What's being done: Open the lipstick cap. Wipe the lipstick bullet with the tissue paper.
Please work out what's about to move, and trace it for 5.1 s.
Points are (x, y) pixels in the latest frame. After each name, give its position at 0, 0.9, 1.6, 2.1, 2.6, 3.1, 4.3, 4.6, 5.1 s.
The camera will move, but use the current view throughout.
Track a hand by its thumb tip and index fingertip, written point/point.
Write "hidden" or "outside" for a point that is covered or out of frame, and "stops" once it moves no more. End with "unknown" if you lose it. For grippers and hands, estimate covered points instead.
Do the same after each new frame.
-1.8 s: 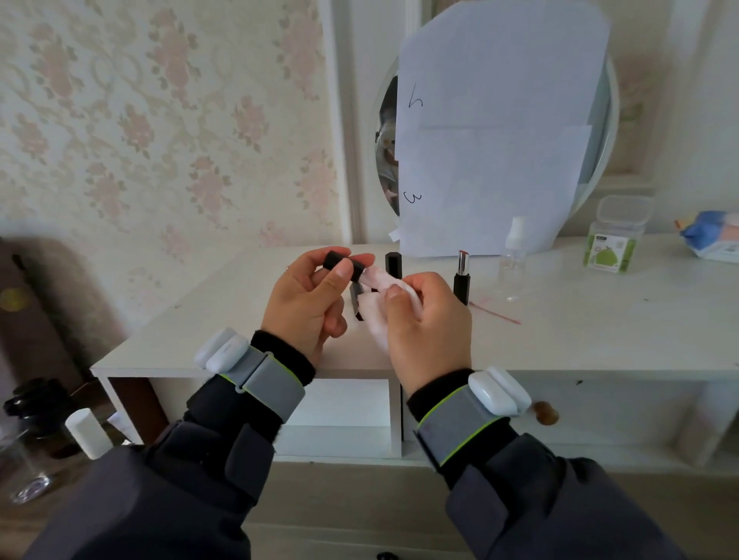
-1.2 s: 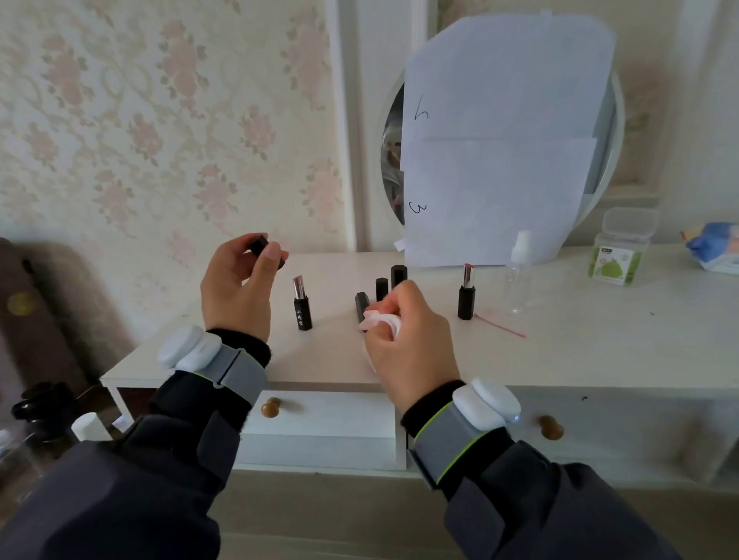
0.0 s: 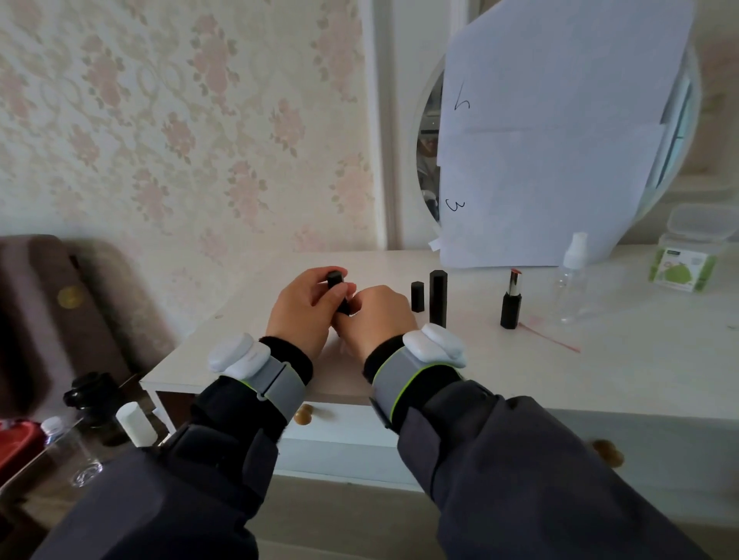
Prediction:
white tissue paper: hidden hidden hidden hidden hidden hidden hidden (442, 331) (449, 295)
black lipstick cap: (337, 286) (342, 276) (340, 284) (353, 281) stops
black lipstick tube with red bullet: (510, 303) (510, 303) (510, 303) (510, 303) (510, 303) (508, 293) (442, 306) (419, 298) (412, 295)
left hand: (342, 288)/(348, 273) (333, 282)/(353, 276) (341, 295)/(341, 277) (359, 307)/(349, 288) (361, 313)/(339, 277) (341, 301)/(324, 262) (434, 330)/(445, 304) (418, 317)/(423, 288) (417, 304)/(411, 290)
right hand: (338, 306)/(343, 325) (331, 285)/(340, 308) (388, 278)/(392, 309) (486, 274)/(494, 280) (498, 284)/(534, 274) (509, 287)/(511, 288) (442, 288)/(449, 297) (458, 306)/(465, 276) (438, 279)/(444, 278)

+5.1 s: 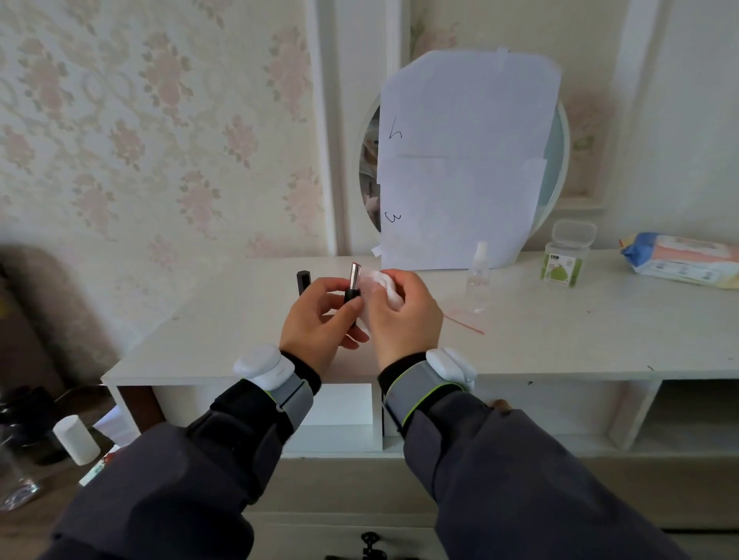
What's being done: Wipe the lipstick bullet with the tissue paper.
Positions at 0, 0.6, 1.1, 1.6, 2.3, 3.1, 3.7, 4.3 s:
white tissue paper: (381, 290) (371, 294) (380, 275) (344, 295) (349, 296) (349, 296) (349, 296) (375, 281)
black lipstick tube with red bullet: (352, 291) (346, 289) (341, 286) (345, 283) hidden hidden hidden (360, 328)
left hand: (356, 298)/(352, 287) (350, 294)/(347, 284) (344, 291)/(336, 280) (348, 302)/(348, 282) (351, 313)/(361, 314) (353, 320)/(368, 316) (356, 317)/(369, 308) (361, 314)/(365, 302)
right hand: (372, 278)/(378, 276) (385, 278)/(386, 267) (378, 280)/(390, 289) (352, 276)/(362, 268) (356, 273)/(352, 294) (357, 271)/(350, 290) (355, 271)/(355, 302) (401, 256)/(387, 274)

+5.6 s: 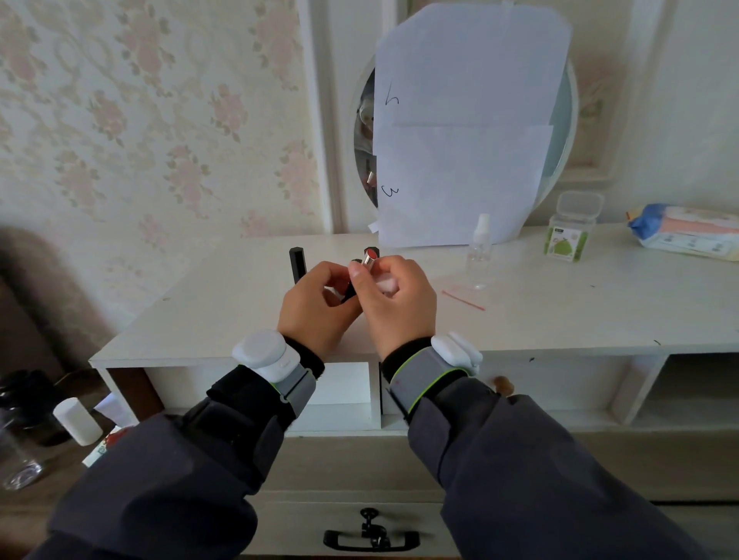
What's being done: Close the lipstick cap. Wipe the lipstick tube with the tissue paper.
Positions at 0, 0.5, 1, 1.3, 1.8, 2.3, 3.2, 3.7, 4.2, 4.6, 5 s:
white tissue paper: (387, 284) (394, 284) (395, 286) (398, 285) (397, 287) (400, 285) (406, 283) hidden hidden hidden hidden
black lipstick tube with red bullet: (360, 275) (366, 278) (368, 279) (371, 274) (369, 275) (368, 277) (378, 282) (402, 269) stops
black lipstick cap: hidden (357, 267) (357, 267) (357, 267) (357, 267) (357, 267) (357, 267) (357, 267) (357, 267) (358, 265) (355, 248)
left hand: (365, 289)/(355, 285) (370, 293)/(363, 284) (373, 294)/(368, 289) (370, 286)/(381, 281) (372, 287)/(360, 282) (370, 288)/(353, 279) (351, 273)/(355, 265) (326, 243)/(342, 225) (350, 267)/(361, 254) (348, 263)/(355, 247) (348, 246)/(351, 235)
right hand: (353, 263)/(364, 272) (366, 262)/(373, 275) (363, 265)/(370, 278) (368, 260)/(371, 272) (369, 260)/(367, 271) (376, 257)/(370, 278) (392, 256)/(388, 276) (400, 260)/(406, 281) (395, 267)/(397, 275) (394, 269)/(397, 276) (393, 261)/(404, 263)

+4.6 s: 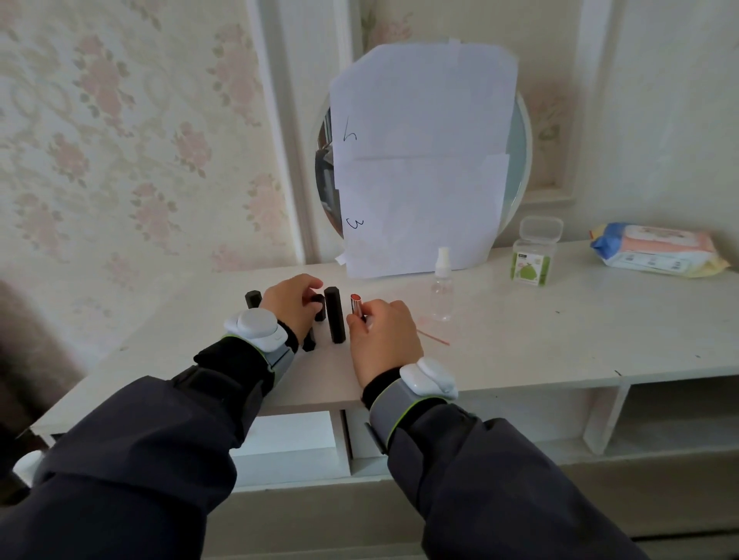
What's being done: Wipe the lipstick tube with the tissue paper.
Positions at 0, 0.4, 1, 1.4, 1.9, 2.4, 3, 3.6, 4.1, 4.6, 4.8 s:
white tissue paper: hidden hidden (383, 300) (356, 307) (343, 315) (339, 313) (326, 318) (321, 303) (318, 307) (331, 314) (336, 314)
black lipstick cap: (319, 307) (314, 291) (308, 261) (313, 287) (309, 298) (309, 303) (302, 302) (301, 302) (293, 299) (301, 302) (302, 303)
left hand: (312, 302)/(319, 285) (310, 286)/(314, 274) (294, 256)/(298, 243) (302, 282)/(318, 274) (301, 294)/(313, 285) (302, 298)/(316, 288) (294, 295)/(307, 291) (298, 300)/(311, 286) (289, 296)/(304, 284) (294, 300)/(307, 283) (294, 289)/(307, 283)
right hand: (354, 310)/(359, 316) (352, 304)/(366, 303) (376, 299)/(385, 277) (338, 295)/(337, 291) (328, 303)/(325, 294) (329, 307)/(325, 307) (313, 323)/(321, 295) (324, 296)/(326, 305) (322, 314)/(315, 287) (322, 310)/(319, 302) (327, 310)/(328, 305)

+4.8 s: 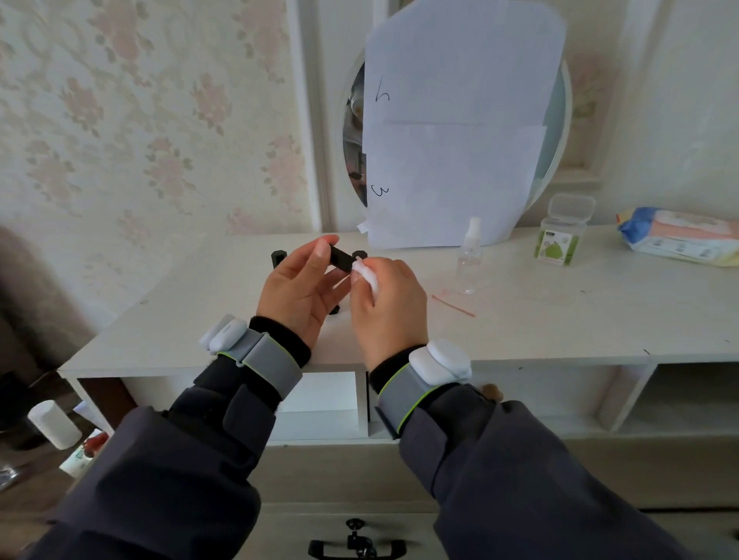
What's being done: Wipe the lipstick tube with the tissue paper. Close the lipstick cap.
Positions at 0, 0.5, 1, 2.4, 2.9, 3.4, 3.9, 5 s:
white tissue paper: (366, 276) (365, 277) (362, 275) (435, 266) hidden hidden hidden hidden
black lipstick cap: (339, 259) (340, 256) (337, 257) (341, 258) (378, 243) (381, 253) (390, 265) (387, 263)
left hand: (326, 247)/(339, 242) (330, 255)/(338, 238) (325, 251)/(333, 240) (336, 254)/(334, 239) (377, 238)/(377, 216) (379, 248)/(383, 227) (385, 265)/(392, 244) (338, 277)/(335, 273)
right hand: (358, 271)/(358, 266) (358, 272)/(353, 261) (358, 266)/(353, 256) (439, 276)/(439, 264) (400, 284)/(413, 262) (378, 277)/(387, 280) (384, 278)/(391, 269) (379, 289)/(392, 268)

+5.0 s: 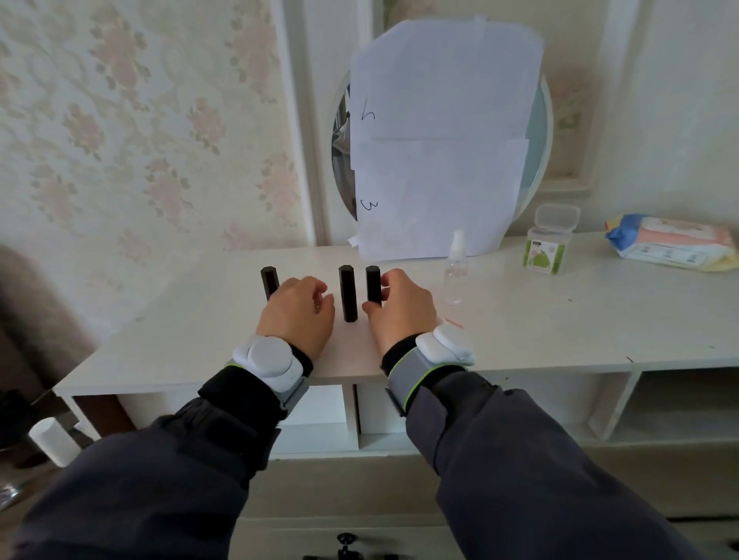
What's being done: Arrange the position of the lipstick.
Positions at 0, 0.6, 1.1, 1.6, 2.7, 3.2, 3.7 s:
capped black lipstick: hidden (323, 299) (317, 294) (312, 282) (297, 281) (321, 294) (320, 292)
left hand: (325, 292)/(324, 288) (322, 307)/(309, 315) (311, 308)/(311, 324) (316, 296)/(314, 279) (306, 284)/(310, 282) (325, 301)/(317, 308) (312, 311)/(298, 295)
right hand: (366, 303)/(380, 281) (360, 304)/(377, 282) (361, 298)/(384, 270) (359, 294)/(387, 263) (364, 293)/(385, 263) (369, 299)/(382, 275) (372, 304)/(376, 290)

